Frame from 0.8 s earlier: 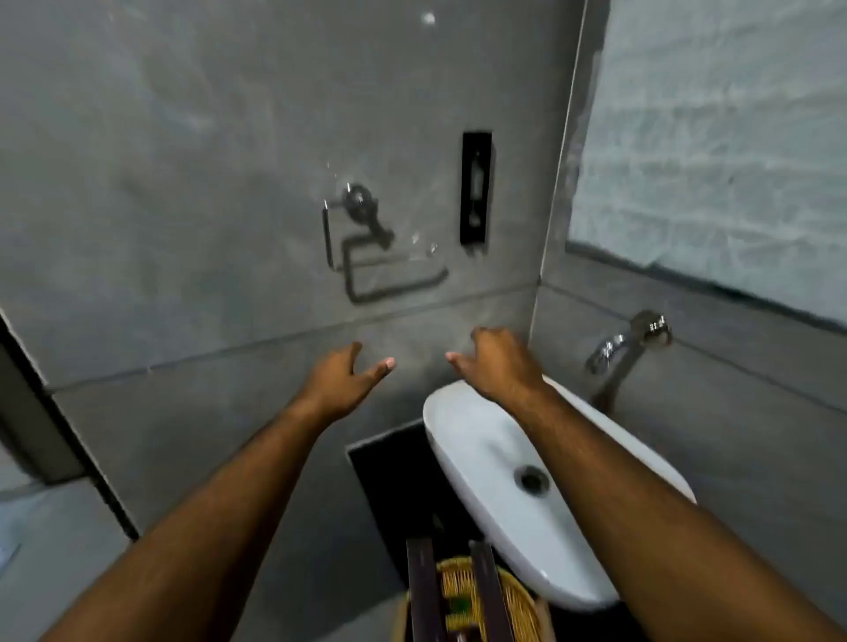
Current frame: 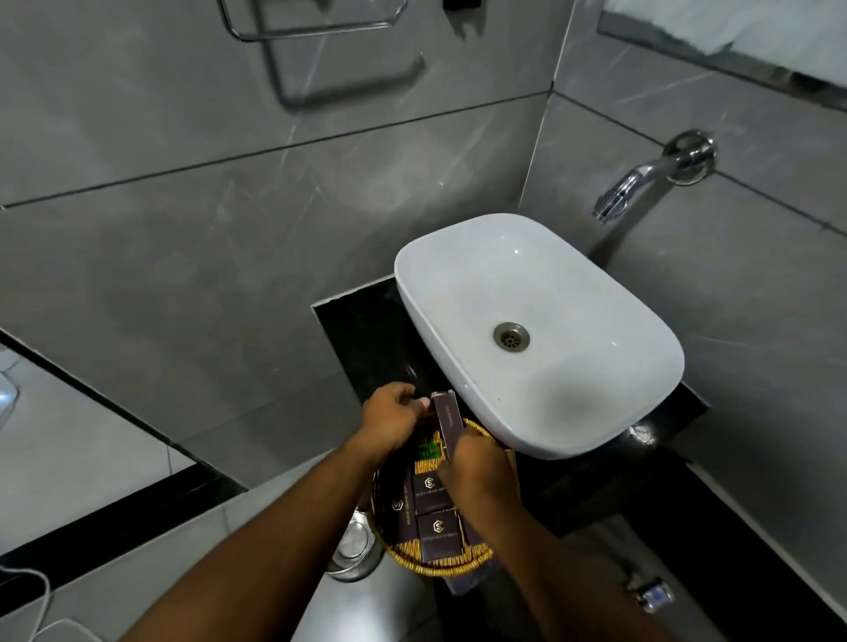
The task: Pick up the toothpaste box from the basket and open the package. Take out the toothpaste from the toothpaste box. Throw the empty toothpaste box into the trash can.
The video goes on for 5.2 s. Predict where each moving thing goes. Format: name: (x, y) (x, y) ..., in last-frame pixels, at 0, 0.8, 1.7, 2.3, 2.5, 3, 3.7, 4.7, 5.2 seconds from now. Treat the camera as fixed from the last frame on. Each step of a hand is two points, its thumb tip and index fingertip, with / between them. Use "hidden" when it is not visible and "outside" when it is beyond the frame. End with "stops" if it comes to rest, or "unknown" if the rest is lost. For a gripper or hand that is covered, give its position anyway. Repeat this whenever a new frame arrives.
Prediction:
long dark brown toothpaste box: (455, 450) (412, 404) (383, 433) (378, 396) (389, 392) (390, 394) (290, 442) (312, 511) (334, 533)
small red and blue toothpaste tube: hidden hidden hidden hidden hidden (458, 415) (460, 406) (415, 424) (445, 442)
white toothbrush: hidden hidden hidden hidden hidden hidden (436, 419) (405, 458) (446, 476)
left hand: (428, 400)/(416, 391) (426, 372)/(419, 373) (423, 405)/(418, 402) (419, 399)/(410, 399) (415, 400)/(386, 392) (414, 397)/(379, 391) (322, 429)/(316, 429) (316, 490)/(290, 481) (443, 428)/(450, 415)
right hand: (439, 461)/(453, 448) (401, 413)/(424, 385) (455, 344)/(446, 344) (454, 361)/(444, 372) (439, 389)/(426, 395) (450, 394)/(438, 397) (457, 414)/(457, 403) (408, 447)/(407, 428) (444, 440)/(434, 433)

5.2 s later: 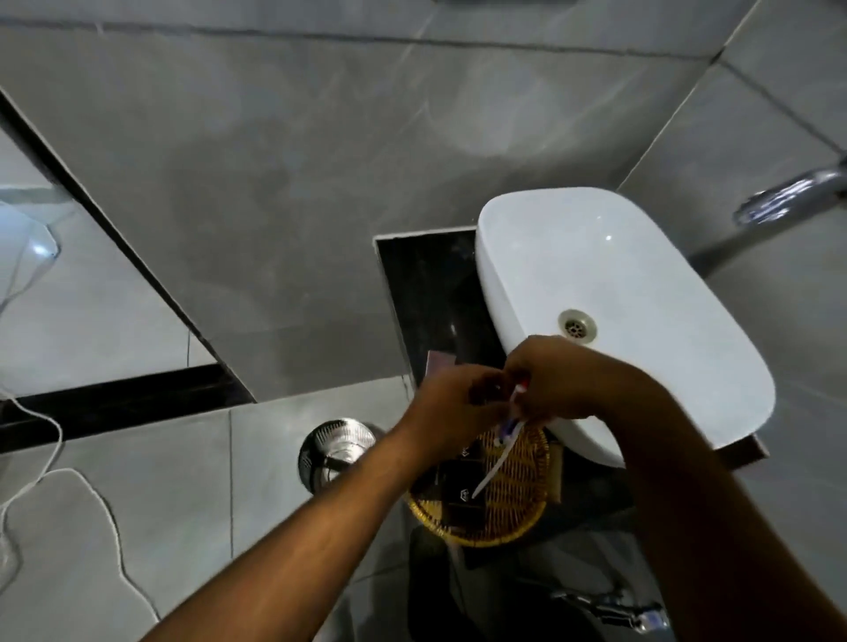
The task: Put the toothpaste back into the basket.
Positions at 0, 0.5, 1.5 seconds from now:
small red and blue toothpaste tube: (508, 418) (506, 476) (520, 481)
white toothbrush: (504, 453) (542, 476) (497, 464)
left hand: (511, 404)/(519, 392) (504, 480)/(502, 485) (500, 445)/(496, 455)
right hand: (508, 416)/(500, 406) (556, 429)/(541, 419) (551, 392)/(540, 379)

